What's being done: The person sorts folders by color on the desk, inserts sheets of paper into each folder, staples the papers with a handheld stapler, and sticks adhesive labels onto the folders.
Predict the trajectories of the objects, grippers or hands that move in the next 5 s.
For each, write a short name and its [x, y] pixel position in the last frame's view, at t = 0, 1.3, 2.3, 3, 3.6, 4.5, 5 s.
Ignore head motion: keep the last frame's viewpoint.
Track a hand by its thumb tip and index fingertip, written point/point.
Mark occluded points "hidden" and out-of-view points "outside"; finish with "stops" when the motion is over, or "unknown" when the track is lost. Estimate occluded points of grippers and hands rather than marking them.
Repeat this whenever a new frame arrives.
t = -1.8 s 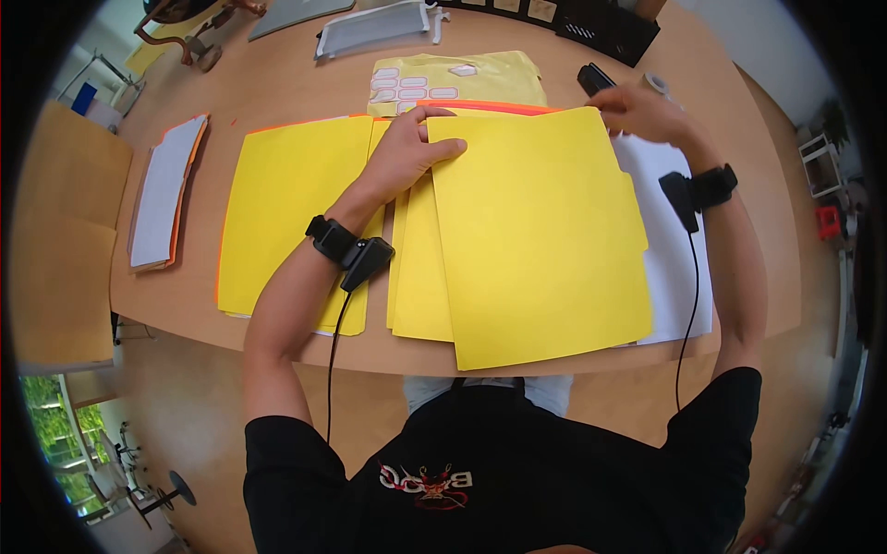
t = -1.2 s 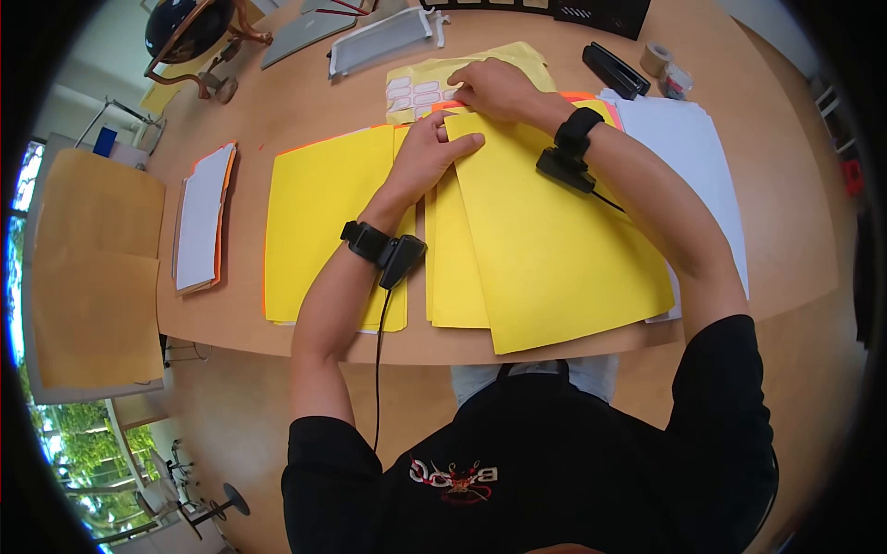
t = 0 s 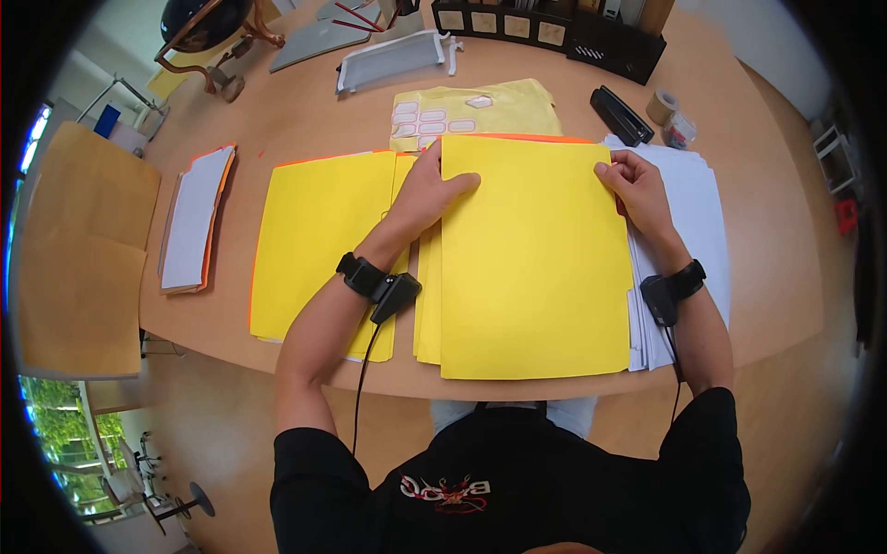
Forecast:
yellow file folder: [534, 256] [329, 250] [254, 291] stops
yellow file folder: [431, 291] [431, 291] [537, 262] [547, 251] [564, 259] [466, 275] [465, 271]
white paper sheet: [686, 229] [686, 229] [686, 229] [686, 229] [686, 229] [686, 229] [701, 256]
left hand: [474, 178]/[470, 151] [291, 167]/[284, 157] [457, 165]/[455, 144] [454, 166]/[447, 153] [462, 171]/[471, 168] [431, 184]/[445, 184] [414, 174]/[429, 172]
right hand: [598, 167]/[599, 165] [607, 157]/[599, 173] [612, 152]/[606, 153] [593, 179]/[604, 138] [598, 174]/[598, 143] [662, 178]/[676, 155] [744, 171]/[750, 168]

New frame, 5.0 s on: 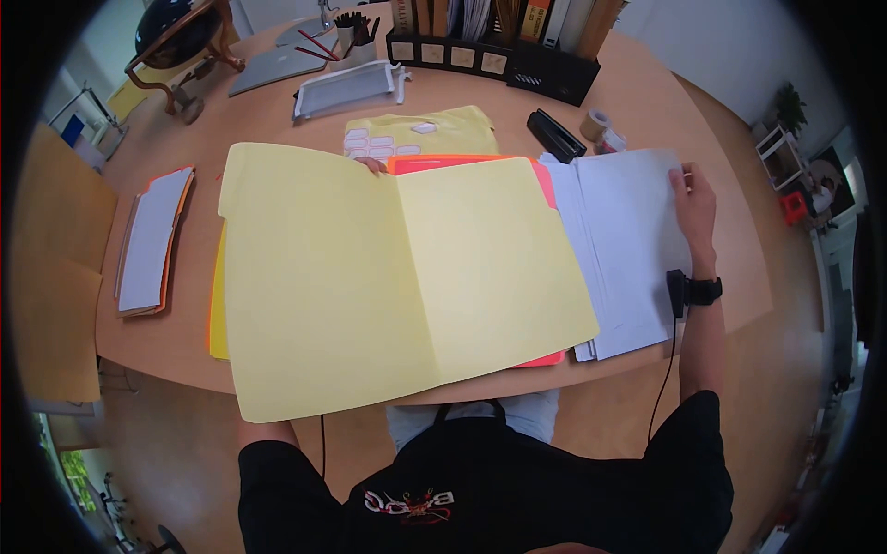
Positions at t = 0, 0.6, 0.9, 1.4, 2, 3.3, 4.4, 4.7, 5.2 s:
yellow file folder: [416, 277] [417, 277] [417, 280] [415, 280] [416, 280] [413, 281] [509, 256] [508, 257] [498, 264]
white paper sheet: [635, 249] [544, 231] [499, 265] [493, 262] [494, 265] [494, 265] hidden hidden hidden
left hand: [367, 193]/[380, 190] [353, 210]/[365, 208] [348, 212]/[361, 210] [352, 207]/[365, 205] [362, 191]/[375, 190] [357, 169]/[370, 170] [408, 174]/[409, 161] [407, 178]/[406, 171] [403, 179]/[404, 169]
right hand: [673, 172]/[679, 169] [593, 139]/[592, 139] [534, 176]/[535, 178] [527, 175]/[533, 172] [545, 143]/[565, 137] [538, 144]/[558, 133] [544, 243]/[535, 212] [554, 271]/[541, 238] [497, 354]/[472, 321]

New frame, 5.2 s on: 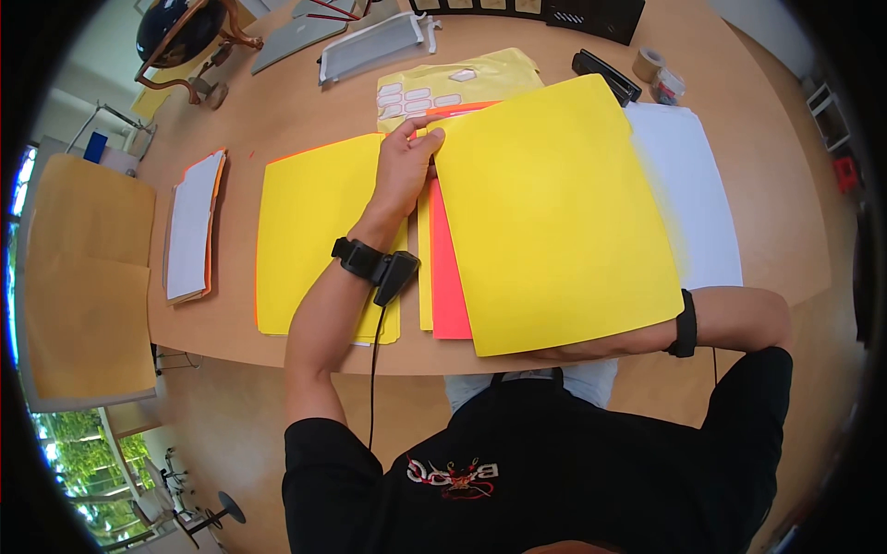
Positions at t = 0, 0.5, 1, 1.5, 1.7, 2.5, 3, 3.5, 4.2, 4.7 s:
yellow file folder: [554, 219] [546, 223] [544, 233] [542, 234] [542, 234] [539, 224] [513, 161] [322, 243] stops
red file folder: [448, 277] [448, 277] [448, 277] [448, 277] [448, 277] [448, 277] [448, 277] [448, 277] [524, 222] [525, 223]
left hand: [442, 132]/[443, 121] [443, 131]/[442, 121] [444, 134]/[448, 123] [450, 142]/[444, 125] [452, 141]/[447, 125] [440, 135]/[440, 126] [340, 87]/[348, 78] [257, 187]/[258, 184] [472, 163]/[461, 116] [474, 161]/[471, 119]
right hand: [554, 321]/[527, 285] [544, 405]/[508, 386] [493, 115]/[493, 108] [462, 102]/[467, 89] [462, 103]/[466, 95] [501, 121]/[505, 105] [607, 130]/[605, 124] [603, 134]/[609, 138] [602, 141]/[609, 143] [601, 145]/[610, 147]

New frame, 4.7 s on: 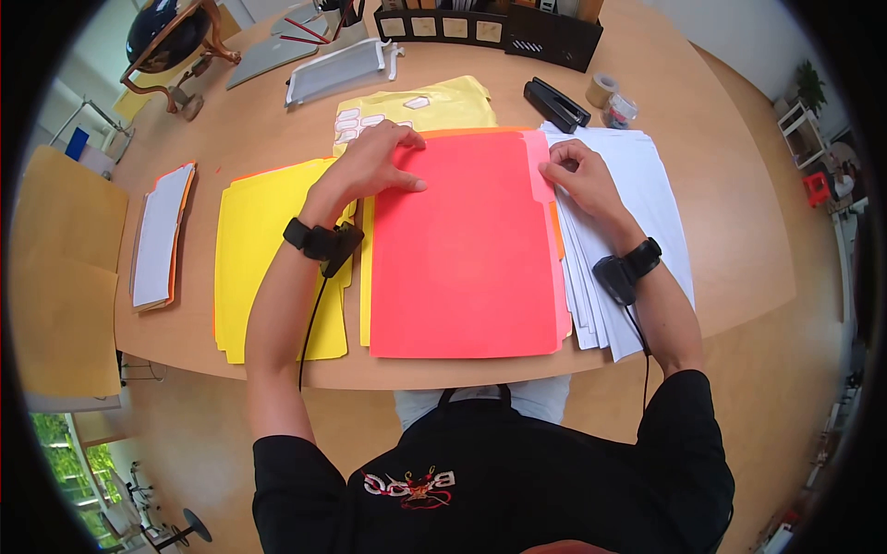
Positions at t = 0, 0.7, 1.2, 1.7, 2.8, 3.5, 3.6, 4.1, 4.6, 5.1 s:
red file folder: [464, 245] [482, 249] [488, 246] [497, 233] [389, 237] [399, 242] [391, 244] stops
white paper sheet: [638, 222] [638, 222] [638, 222] [638, 222] [628, 249] [483, 239] [470, 238] [471, 245] [475, 248] [480, 249]
left hand: [418, 186]/[417, 146] [429, 191]/[419, 153] [430, 167]/[429, 147] [406, 133]/[416, 130] [280, 320]/[292, 321] [279, 304]/[293, 305] [280, 308]/[294, 308] [277, 281]/[291, 281] [277, 284]/[292, 284] [285, 283]/[302, 284]
right hand: [543, 169]/[553, 171] [548, 158]/[554, 167] [553, 151]/[558, 161] [558, 148]/[558, 160] [603, 152]/[608, 147] [443, 126]/[446, 124] [442, 127]/[444, 124] [430, 240]/[418, 184] [437, 256]/[413, 191] [446, 252]/[414, 191]

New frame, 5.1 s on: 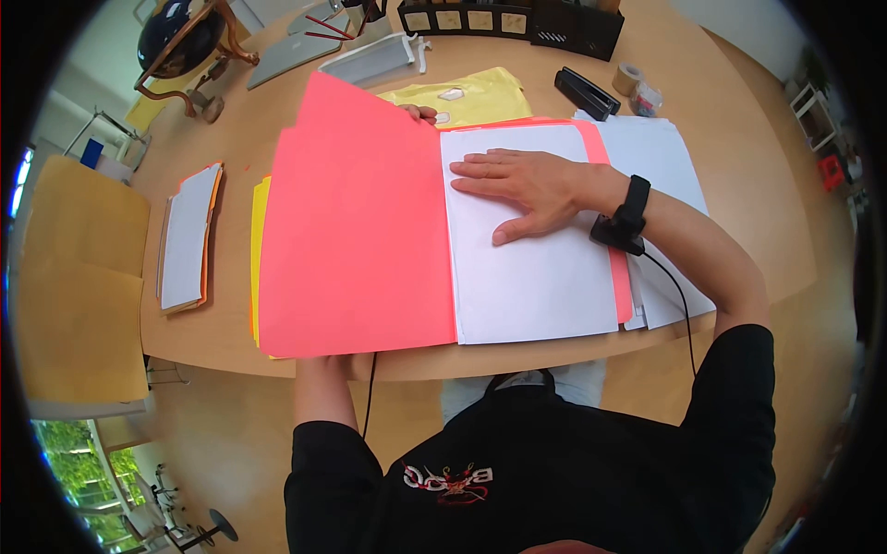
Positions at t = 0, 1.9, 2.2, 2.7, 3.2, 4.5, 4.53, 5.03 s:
red file folder: [446, 235] [449, 226] [528, 227] [535, 231] [526, 233] [304, 243] [304, 248] [270, 239]
white paper sheet: [531, 233] [520, 229] [543, 340] [546, 348] [542, 340] [316, 347] [315, 349] [342, 342]
red file folder with white label: [460, 294] [460, 294] [460, 294] [460, 294] [460, 294] [460, 294] [460, 294] [550, 232]
left hand: [336, 273]/[354, 273] [419, 93]/[431, 102] [442, 118]/[436, 120] [467, 147]/[456, 131] [444, 117]/[444, 135] [245, 175]/[247, 176] [248, 179]/[249, 179] [360, 145]/[358, 131]
right hand: [497, 236]/[462, 178] [580, 108]/[590, 93] [579, 106]/[589, 93] [475, 99]/[477, 95] [456, 125]/[477, 129] [595, 143]/[601, 150] [596, 143]/[602, 150] [605, 138]/[605, 141]

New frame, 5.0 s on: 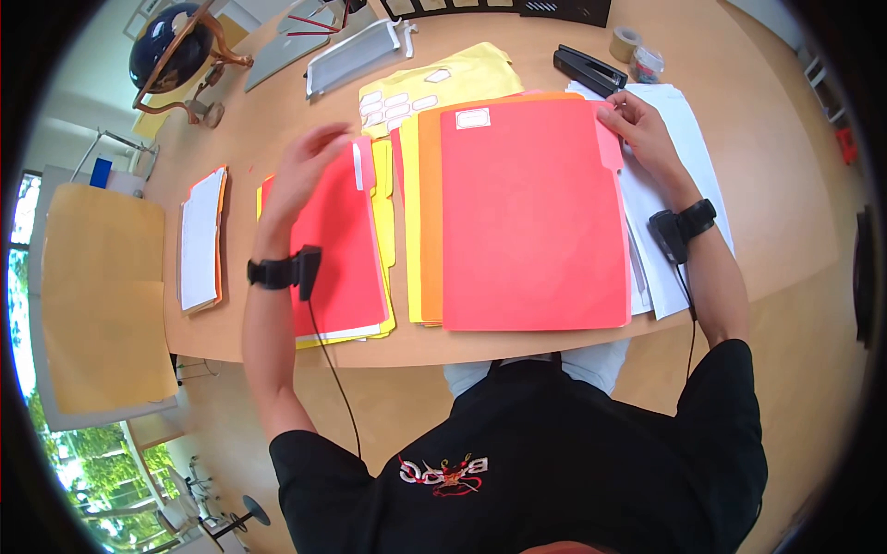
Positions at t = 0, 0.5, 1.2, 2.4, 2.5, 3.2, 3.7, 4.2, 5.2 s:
red file folder with white label: [534, 219] [553, 218] hidden [444, 228] stops
white paper sheet: [665, 197] [665, 197] [665, 197] [646, 132] [607, 170] [527, 218] stops
left hand: [344, 143]/[343, 128] [467, 127]/[470, 110] unknown
right hand: [600, 111]/[602, 114] [610, 102]/[609, 103] [630, 99]/[635, 97] [691, 18]/[693, 16] [645, 40]/[649, 37] [518, 221]/[496, 171] [518, 205]/[496, 150] [577, 73]/[585, 55] [576, 72]/[592, 59]

